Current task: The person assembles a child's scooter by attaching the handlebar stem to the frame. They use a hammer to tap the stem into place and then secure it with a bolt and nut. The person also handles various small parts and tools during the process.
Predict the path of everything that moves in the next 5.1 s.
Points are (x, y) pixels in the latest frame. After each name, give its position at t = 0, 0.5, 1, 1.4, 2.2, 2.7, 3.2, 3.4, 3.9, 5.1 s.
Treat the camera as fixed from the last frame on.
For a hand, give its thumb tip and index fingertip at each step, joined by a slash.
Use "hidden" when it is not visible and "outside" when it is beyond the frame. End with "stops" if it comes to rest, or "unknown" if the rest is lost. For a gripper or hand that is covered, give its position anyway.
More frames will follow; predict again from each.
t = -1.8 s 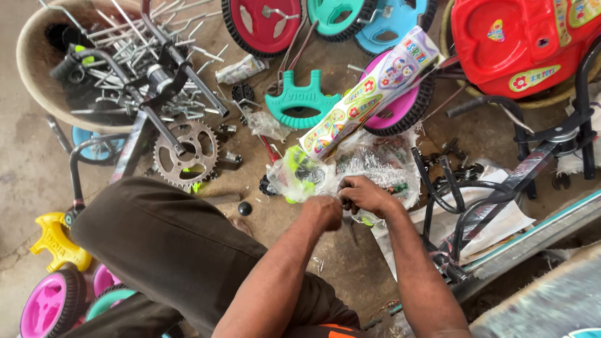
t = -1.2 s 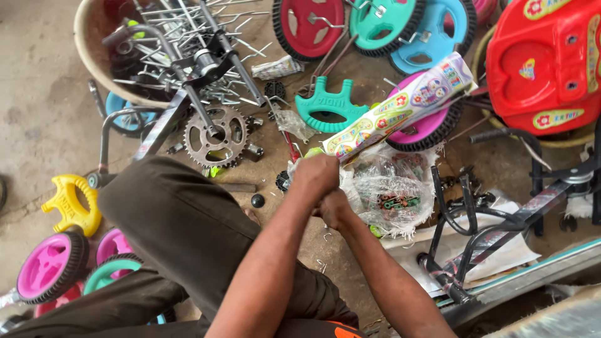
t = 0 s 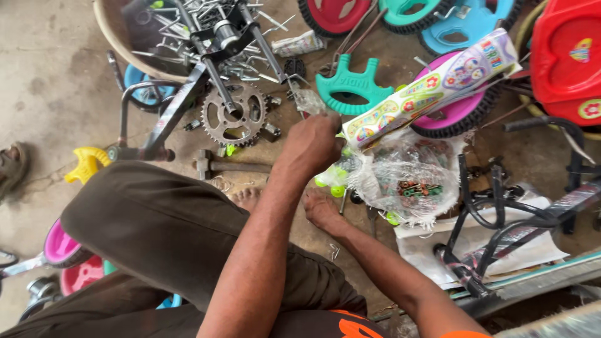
black scooter frame with handlebars: (224, 33) (224, 33) (224, 33) (224, 33) (224, 33) (224, 33) (224, 33) (231, 23) (143, 48) outside
small black plastic clamp: hidden hidden hidden hidden hidden outside (119, 165) (128, 163) (148, 160) hidden
left hand: (341, 138)/(336, 128) (344, 135)/(337, 125) (345, 134)/(337, 125) (344, 130)/(338, 120) (161, 19)/(156, 7) outside (123, 156)/(117, 152) (135, 156)/(127, 152) (155, 152)/(154, 149) (40, 174)/(48, 169)
right hand: (309, 205)/(306, 201) (278, 215)/(278, 207) (296, 213)/(301, 208) (411, 178)/(413, 184) (374, 103)/(372, 92) (238, 83)/(233, 73) (262, 25)/(279, 14) (278, 30)/(293, 31) (219, 49)/(226, 47) (136, 162)/(134, 159)

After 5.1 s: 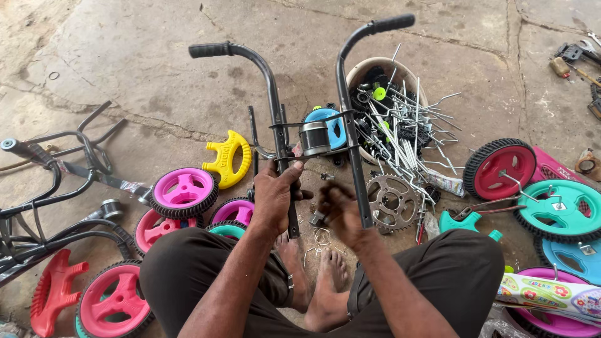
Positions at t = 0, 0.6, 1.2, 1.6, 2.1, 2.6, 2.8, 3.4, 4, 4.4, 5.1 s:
black scooter frame with handlebars: (315, 137) (309, 137) (302, 134) (259, 127) (260, 138) stops
small black plastic clamp: hidden hidden (325, 167) (279, 170) (275, 163) stops
left hand: (300, 164)/(295, 161) (302, 168)/(295, 157) (298, 162)/(288, 151) (252, 152)/(248, 153) (255, 160)/(248, 151) (254, 161)/(248, 152) (254, 160)/(248, 151) (259, 163)/(251, 155) stops
right hand: (330, 192)/(326, 187) (329, 175)/(331, 168) (331, 165)/(333, 160) (291, 164)/(291, 159) (287, 153)/(286, 149) (286, 153)/(285, 149) (285, 152)/(284, 148) (284, 155)/(286, 148) (283, 158)/(283, 153) (284, 153)/(286, 148) (286, 153)/(284, 150)

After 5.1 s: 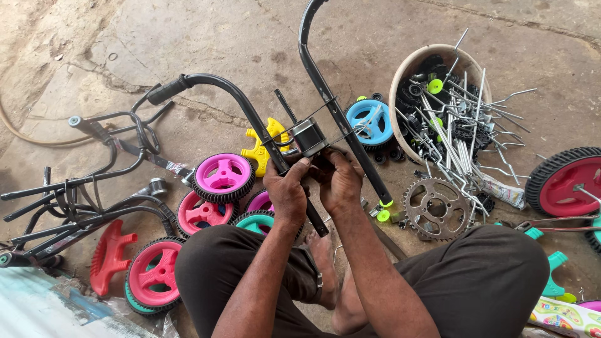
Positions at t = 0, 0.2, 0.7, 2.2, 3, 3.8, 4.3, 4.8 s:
black scooter frame with handlebars: (308, 137) (308, 138) (312, 140) (358, 137) (353, 142) (358, 144) (364, 137) (288, 105)
small black plastic clamp: (318, 164) (319, 165) (318, 168) (359, 169) (354, 176) (360, 175) hidden hidden
left hand: (304, 162)/(299, 153) (305, 162)/(299, 153) (307, 164)/(300, 156) (351, 160)/(336, 152) (347, 166)/(331, 162) (348, 168)/(333, 164) (344, 163)/(321, 140) (273, 132)/(259, 133)
right hand: (331, 152)/(328, 149) (331, 153)/(329, 150) (327, 161)/(325, 153) (369, 161)/(371, 152) (364, 166)/(366, 158) (377, 161)/(372, 160) (477, 182)/(474, 183) outside

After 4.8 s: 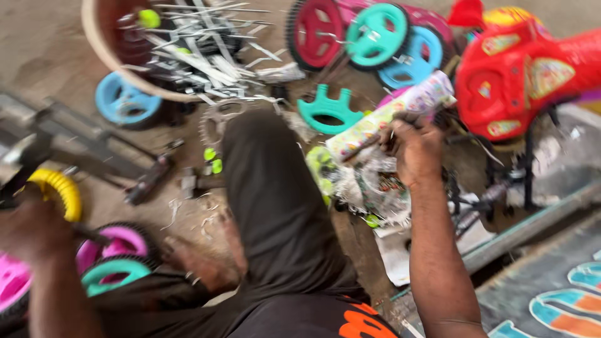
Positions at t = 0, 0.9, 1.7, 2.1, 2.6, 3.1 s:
black scooter frame with handlebars: (23, 155) (53, 184) (4, 183) (4, 168) (13, 158) (16, 167)
small black plastic clamp: hidden hidden outside (13, 209) (21, 201) (20, 209)
left hand: (35, 193)/(21, 207) (48, 222)/(41, 228) (25, 212)/(26, 212) (34, 205)/(21, 197) (41, 203)/(30, 194) (37, 202)/(27, 196)
right hand: (395, 126)/(396, 119) (387, 179)/(389, 179) (376, 178)/(378, 180) (377, 175)/(378, 177) (378, 172)/(379, 174) (388, 167)/(387, 170)

